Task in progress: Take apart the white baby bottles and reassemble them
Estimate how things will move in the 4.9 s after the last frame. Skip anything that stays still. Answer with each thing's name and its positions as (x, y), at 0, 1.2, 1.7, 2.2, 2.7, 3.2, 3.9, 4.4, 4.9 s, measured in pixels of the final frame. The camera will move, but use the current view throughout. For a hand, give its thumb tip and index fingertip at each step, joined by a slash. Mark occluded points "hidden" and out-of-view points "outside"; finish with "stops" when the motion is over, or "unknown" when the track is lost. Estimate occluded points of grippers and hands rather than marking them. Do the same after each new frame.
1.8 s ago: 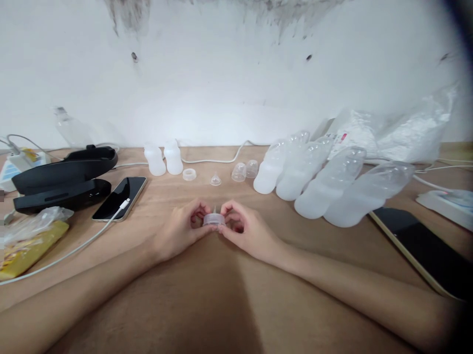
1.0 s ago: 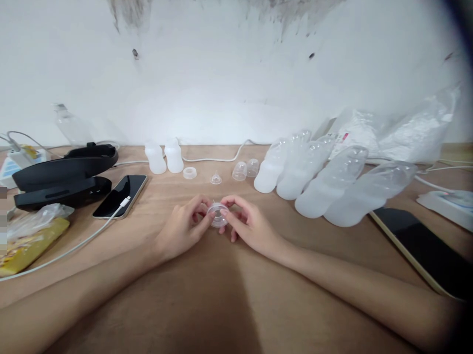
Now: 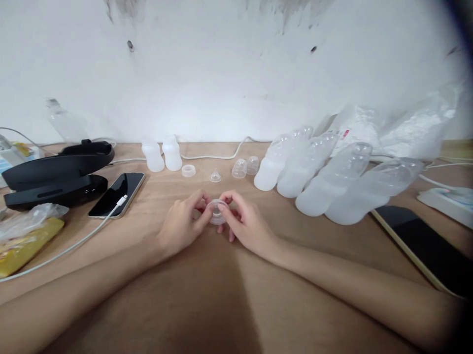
white baby bottle: (153, 156) (153, 156) (153, 156) (143, 147) (200, 205) (202, 208) (205, 211) (205, 211) (208, 206)
translucent screw ring with nipple: (217, 211) (214, 210) (221, 210) (232, 199) (244, 188) (235, 200) (235, 206) (235, 212) (241, 207)
left hand: (214, 207)/(212, 211) (210, 216)/(209, 212) (170, 151)/(160, 135) (155, 149)/(142, 143) (202, 217)/(199, 197) (204, 215)/(205, 198) (201, 222)/(210, 197) (197, 219)/(216, 209) (192, 217)/(200, 193)
right hand: (219, 206)/(219, 209) (216, 218)/(224, 206) (223, 206)/(225, 202) (242, 189)/(236, 190) (252, 184)/(246, 177) (239, 207)/(236, 188) (235, 216)/(229, 196) (234, 217)/(226, 201) (237, 216)/(231, 196)

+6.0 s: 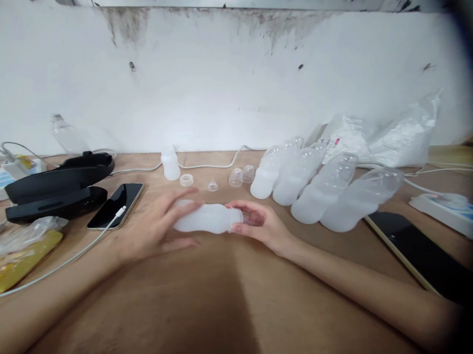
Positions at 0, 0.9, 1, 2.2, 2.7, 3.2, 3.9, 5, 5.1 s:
white baby bottle: (203, 218) (205, 218) (205, 217) (171, 184) (170, 183) (174, 199) (195, 213) (280, 192) (280, 192)
translucent screw ring with nipple: (235, 219) (234, 219) (235, 217) (195, 166) (195, 165) (203, 197) (225, 212) hidden hidden
clear dome bottle cap: (248, 174) (248, 174) (248, 174) (247, 174) (235, 168) (237, 196) (238, 212) (299, 157) (298, 157)
left hand: (190, 233)/(202, 203) (188, 218)/(197, 203) (189, 228)/(197, 204) (175, 201)/(161, 186) (172, 200)/(161, 185) (159, 194)/(165, 195) (183, 205)/(181, 217) (195, 218)/(198, 207) (195, 219)/(199, 207)
right hand: (232, 228)/(227, 208) (230, 231)/(224, 208) (230, 230)/(224, 207) (226, 175)/(226, 167) (233, 169)/(231, 162) (243, 206)/(240, 192) (235, 224)/(230, 200) (290, 173)/(288, 159) (292, 173)/(289, 158)

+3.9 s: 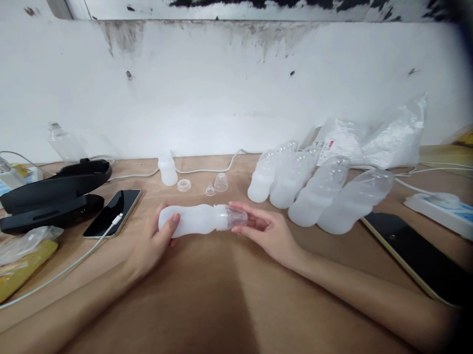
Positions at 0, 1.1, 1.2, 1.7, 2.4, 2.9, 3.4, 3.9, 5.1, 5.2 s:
white baby bottle: (192, 219) (276, 198) stops
translucent screw ring: (184, 185) (184, 185) (184, 185) (184, 185) (184, 185) (188, 200) (192, 216) (206, 219) (210, 224) (212, 223)
clear silicone nipple: (210, 190) (210, 190) (210, 190) (210, 190) (210, 190) (210, 189) (209, 206) hidden (211, 223) (213, 222)
clear dome bottle cap: (236, 217) (294, 161) (293, 161) (299, 164) stops
left hand: (180, 211)/(178, 223) (193, 224)/(196, 212) (193, 225)/(197, 213) (197, 288)/(211, 231) (196, 293)/(212, 237) (191, 193)/(192, 184) (194, 218)/(198, 209) (209, 231)/(200, 215) (214, 237)/(208, 219) (216, 237)/(209, 214)
right hand: (233, 229)/(227, 205) (286, 177)/(283, 163) (288, 176)/(285, 162) (218, 269)/(206, 225) (220, 265)/(210, 227) (207, 191)/(211, 186) (213, 209)/(208, 199) (225, 218)/(204, 206) (211, 218)/(204, 214) (212, 218)/(205, 215)

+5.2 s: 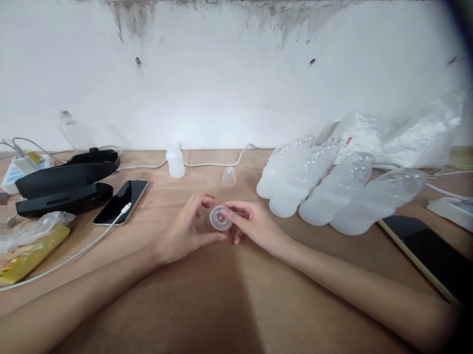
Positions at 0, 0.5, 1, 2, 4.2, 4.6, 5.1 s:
white baby bottle: (175, 161) (175, 161) (175, 161) (175, 161) hidden (196, 206) (201, 216)
translucent screw ring: (220, 217) (220, 225) (215, 215) (215, 217) (230, 211) (244, 205) (241, 211)
clear silicone nipple: (220, 216) (220, 223) (216, 209) (214, 210) (235, 202) (246, 204) (243, 210)
left hand: (223, 231)/(217, 208) (221, 217)/(215, 221) (219, 221)/(209, 216) (216, 224)/(210, 218) unknown
right hand: (220, 212)/(213, 209) (218, 216)/(218, 218) (221, 223)/(222, 214) (216, 224)/(222, 213) (235, 208)/(228, 196) (251, 207)/(242, 190) (245, 216)/(237, 196)

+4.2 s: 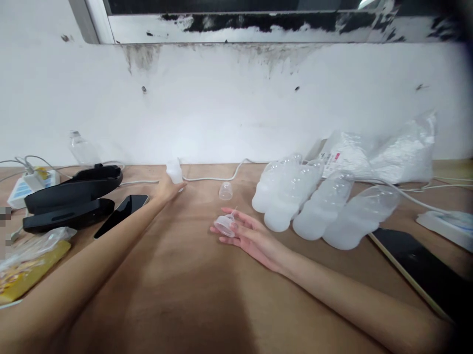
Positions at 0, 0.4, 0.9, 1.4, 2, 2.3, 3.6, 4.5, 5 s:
white baby bottle: hidden (194, 220) (199, 232) (201, 247) (206, 236) (208, 234) (208, 232) (189, 209) (180, 201)
translucent screw ring: (225, 226) (238, 219) (236, 226) (232, 238) (237, 238) (237, 234) (236, 234) (214, 199) (200, 185)
clear silicone nipple: (231, 217) (240, 219) (238, 225) (243, 236) (248, 238) (248, 236) (247, 236) (223, 195) (208, 178)
clear dome bottle cap: (225, 191) (225, 191) (225, 191) (225, 191) (225, 191) (225, 191) (225, 191) (226, 190) (228, 205)
right hand: (230, 223)/(224, 211) (245, 222)/(237, 205) (240, 230)/(232, 211) (233, 253)/(230, 229) (233, 247)/(229, 224) (232, 245)/(229, 223) (231, 248)/(229, 223) (221, 196)/(216, 180) (234, 199)/(225, 198)

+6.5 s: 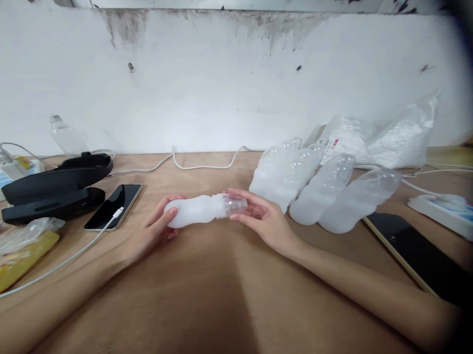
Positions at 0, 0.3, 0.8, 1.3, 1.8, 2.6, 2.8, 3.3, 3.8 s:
white baby bottle: (192, 210) (196, 214) (199, 211) (238, 193) (253, 189) stops
translucent screw ring: (220, 206) (222, 209) (224, 205) (240, 177) (257, 172) (266, 165) stops
clear dome bottle cap: (235, 205) (237, 208) (239, 202) (241, 170) (259, 165) (272, 156) stops
left hand: (178, 206)/(186, 202) (183, 211)/(188, 207) (187, 218)/(194, 206) (240, 209)/(237, 196) (252, 204)/(247, 192) (178, 284)/(193, 235) (178, 281)/(193, 231) (178, 279)/(193, 232) (181, 282)/(194, 232)
right hand: (232, 216)/(227, 192) (231, 220)/(225, 197) (232, 216)/(230, 188) (223, 261)/(211, 244) (209, 295)/(189, 285) (231, 270)/(217, 230) (230, 271)/(214, 234) stops

